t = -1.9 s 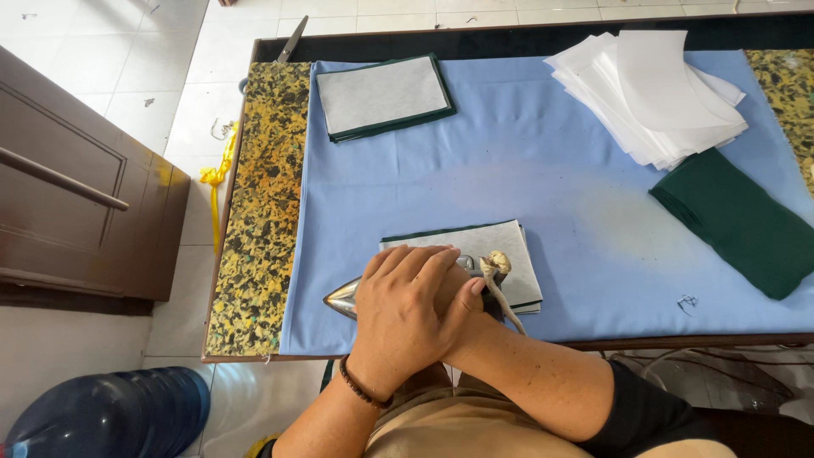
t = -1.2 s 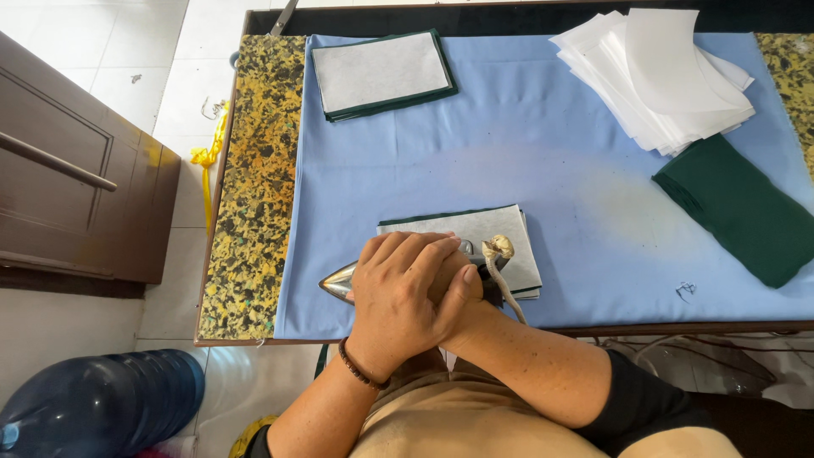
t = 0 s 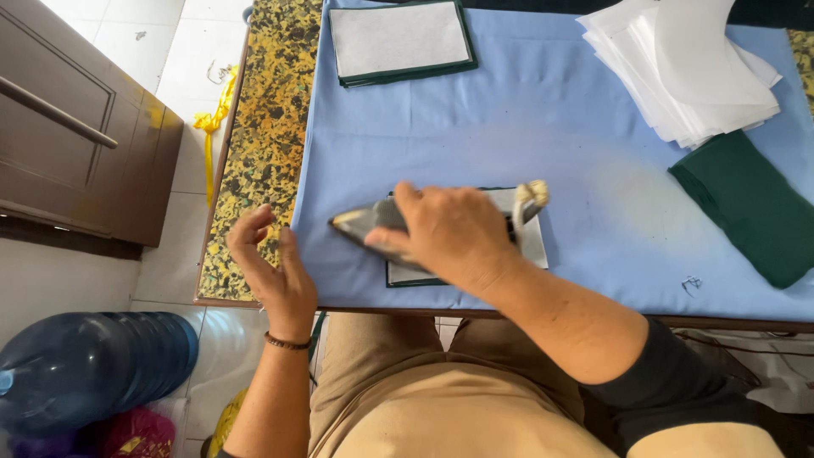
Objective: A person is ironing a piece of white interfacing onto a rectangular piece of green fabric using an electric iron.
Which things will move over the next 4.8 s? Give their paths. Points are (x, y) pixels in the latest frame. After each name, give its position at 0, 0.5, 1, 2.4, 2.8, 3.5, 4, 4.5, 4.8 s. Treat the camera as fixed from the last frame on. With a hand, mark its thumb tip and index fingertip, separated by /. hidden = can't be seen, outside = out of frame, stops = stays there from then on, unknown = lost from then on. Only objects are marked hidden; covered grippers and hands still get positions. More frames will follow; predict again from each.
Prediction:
grey electric iron: (430, 229) (448, 214) (499, 207) (526, 254) (458, 228) (490, 222) (525, 199) (573, 152) (568, 152)
left hand: (283, 238)/(266, 221) (398, 287)/(404, 271) (399, 286)/(404, 271) (395, 287)/(397, 274) (393, 289)/(395, 274) (395, 280)/(397, 275) (394, 280)/(396, 276) (398, 280)/(403, 271) (400, 283)/(407, 271)
right hand: (366, 246)/(415, 221) (397, 215)/(443, 199) (444, 197)/(499, 186) (481, 275)/(533, 257) (413, 234)/(458, 221) (441, 221)/(491, 209) (476, 186)/(525, 177) (536, 121)/(590, 96) (760, 132)/(769, 140)

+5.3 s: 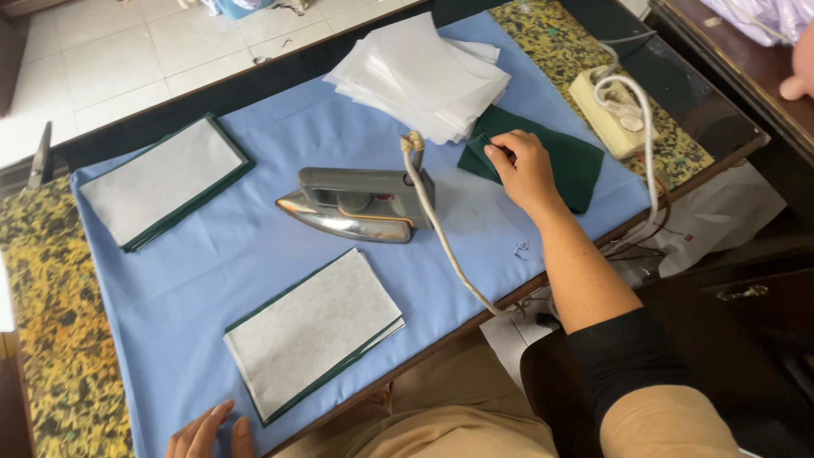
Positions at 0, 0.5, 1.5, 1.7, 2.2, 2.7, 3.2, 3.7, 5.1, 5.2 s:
green fabric piece: (541, 155) (521, 155) (427, 442) (394, 414) (314, 348) (319, 340) (258, 295) (293, 322) (310, 332) (310, 331)
right hand: (490, 156)/(492, 156) (498, 149)/(504, 148) (392, 396)/(385, 390) (380, 446)/(363, 400) (368, 299)/(374, 291) (366, 288)/(368, 283) (355, 278)/(344, 279) (375, 308)/(366, 309) (352, 267)/(352, 261) (351, 267)/(350, 261)

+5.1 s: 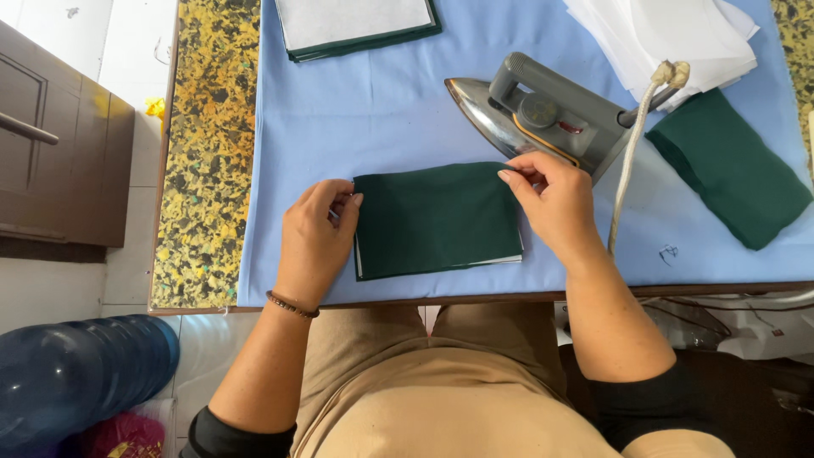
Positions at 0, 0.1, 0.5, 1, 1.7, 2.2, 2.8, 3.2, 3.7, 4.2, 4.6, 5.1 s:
grey electric iron: (535, 118) (535, 118) (535, 118) (535, 118) (535, 118) (535, 118) (535, 118) (535, 118) (535, 118) (534, 120) (529, 116) (477, 189)
white interfacing sheet: (684, 31) (684, 31) (684, 31) (684, 31) outside outside (437, 212) (438, 220) (436, 219) (439, 220) (438, 222) (425, 226)
left hand: (355, 203)/(352, 198) (356, 202)/(351, 195) (376, 221)/(367, 192) (370, 238)/(368, 213) (365, 237)/(365, 221) (378, 236)/(370, 213) (381, 228)/(348, 194) (375, 241)/(371, 227) stops
right hand: (505, 179)/(510, 172) (503, 178)/(507, 172) (487, 206)/(491, 178) (721, 128)/(721, 125) (654, 69)/(654, 45) outside (505, 208)/(535, 128) (492, 199)/(494, 183) (496, 202)/(497, 185) (523, 105)/(550, 78) (490, 73)/(537, 74) (432, 184)/(471, 163)

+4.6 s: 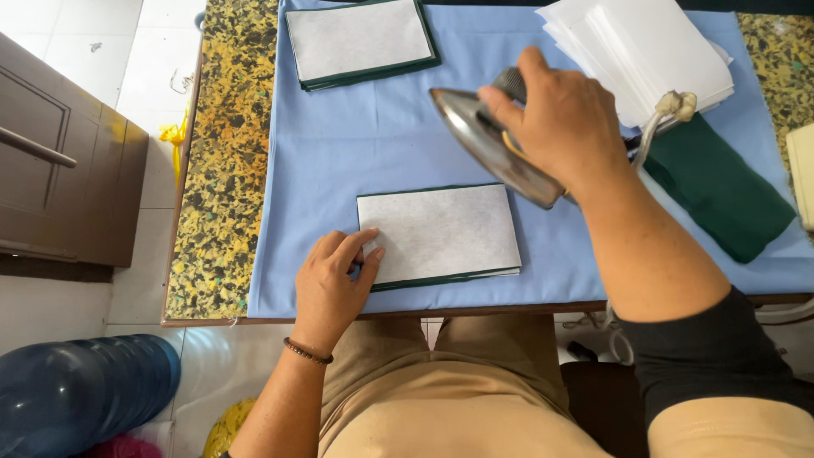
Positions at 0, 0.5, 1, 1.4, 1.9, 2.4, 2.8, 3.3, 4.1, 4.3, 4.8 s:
grey electric iron: (521, 137) (476, 205) (521, 198) (507, 206) (448, 222) (397, 253) (397, 256) (433, 278) (404, 205) (406, 209) (475, 241)
left hand: (377, 257)/(376, 242) (379, 258)/(374, 242) (378, 258)/(371, 242) (372, 257)/(366, 240) (351, 252)/(332, 226) (219, 264)/(177, 254) (166, 246)/(140, 235) (182, 252)/(168, 244) (372, 304)/(375, 289) (372, 303)/(375, 289) (366, 303)/(368, 290)
right hand: (484, 99)/(527, 99) (433, 199)/(469, 179) (478, 177)/(521, 165) (463, 187)/(511, 180) (393, 213)/(429, 199) (334, 271)/(369, 248) (340, 275)/(368, 259) (379, 324)/(401, 295) (351, 213)/(382, 192) (358, 215)/(386, 194) (431, 269)/(461, 243)

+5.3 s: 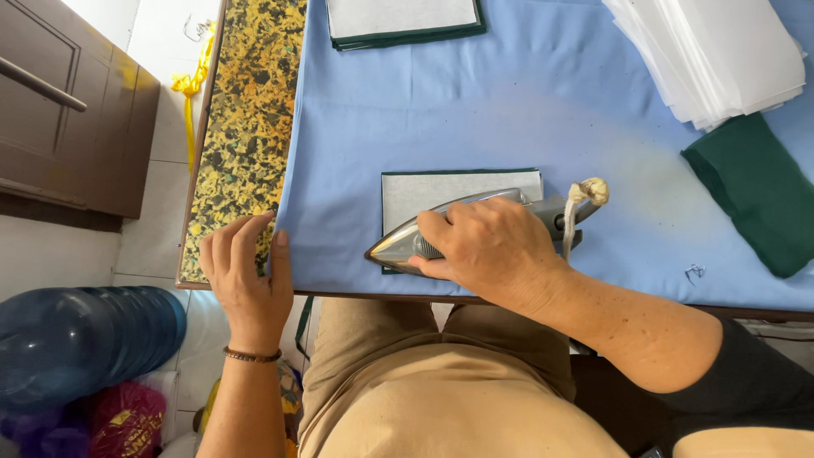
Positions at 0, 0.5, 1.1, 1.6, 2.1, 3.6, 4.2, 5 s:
grey electric iron: (464, 237) (451, 229) (443, 186) (445, 191) (490, 228) (438, 224) (460, 195) (519, 211)
left hand: (278, 237)/(271, 223) (321, 269)/(321, 257) (388, 296)/(393, 273) (386, 294)/(393, 276) (386, 295)/(395, 276) (392, 299)/(392, 280) (396, 295)/(397, 274) (396, 292)/(398, 274)
right hand: (420, 269)/(446, 246) (404, 250)/(433, 231) (390, 193)/(427, 168) (399, 200)/(435, 176) (448, 249)/(488, 233) (387, 240)/(422, 217) (408, 203)/(441, 176) (470, 220)/(510, 192)

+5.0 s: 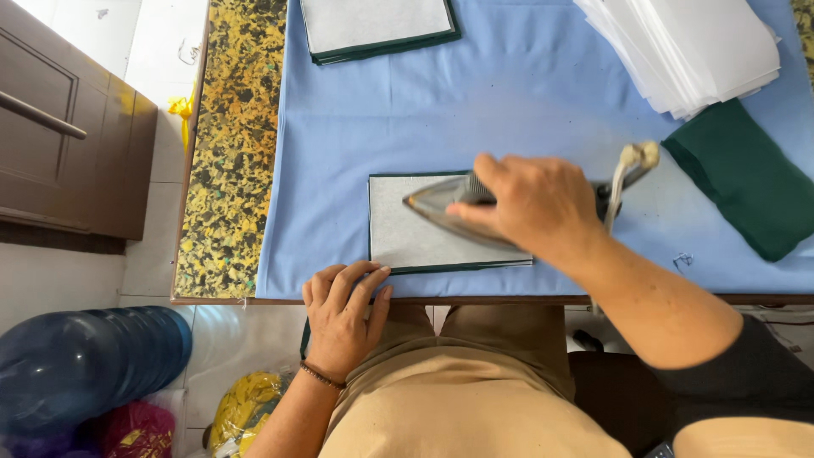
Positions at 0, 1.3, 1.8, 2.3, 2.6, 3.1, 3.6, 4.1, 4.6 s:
grey electric iron: (502, 207) (523, 106) stops
stack of green fabric pieces: (741, 178) (757, 177) (727, 202) (719, 203) stops
green fabric piece: (741, 176) (774, 171) (745, 194) (746, 195) (726, 197) (693, 236) (503, 276) (465, 167) (449, 208)
right hand: (455, 218)/(491, 189) (677, 156)/(695, 148) (665, 228)/(677, 213) (681, 222)/(686, 228) (716, 213)/(700, 221) (723, 254)/(718, 255) (519, 305)/(527, 274) (546, 201)/(535, 195) (518, 241)/(508, 238)

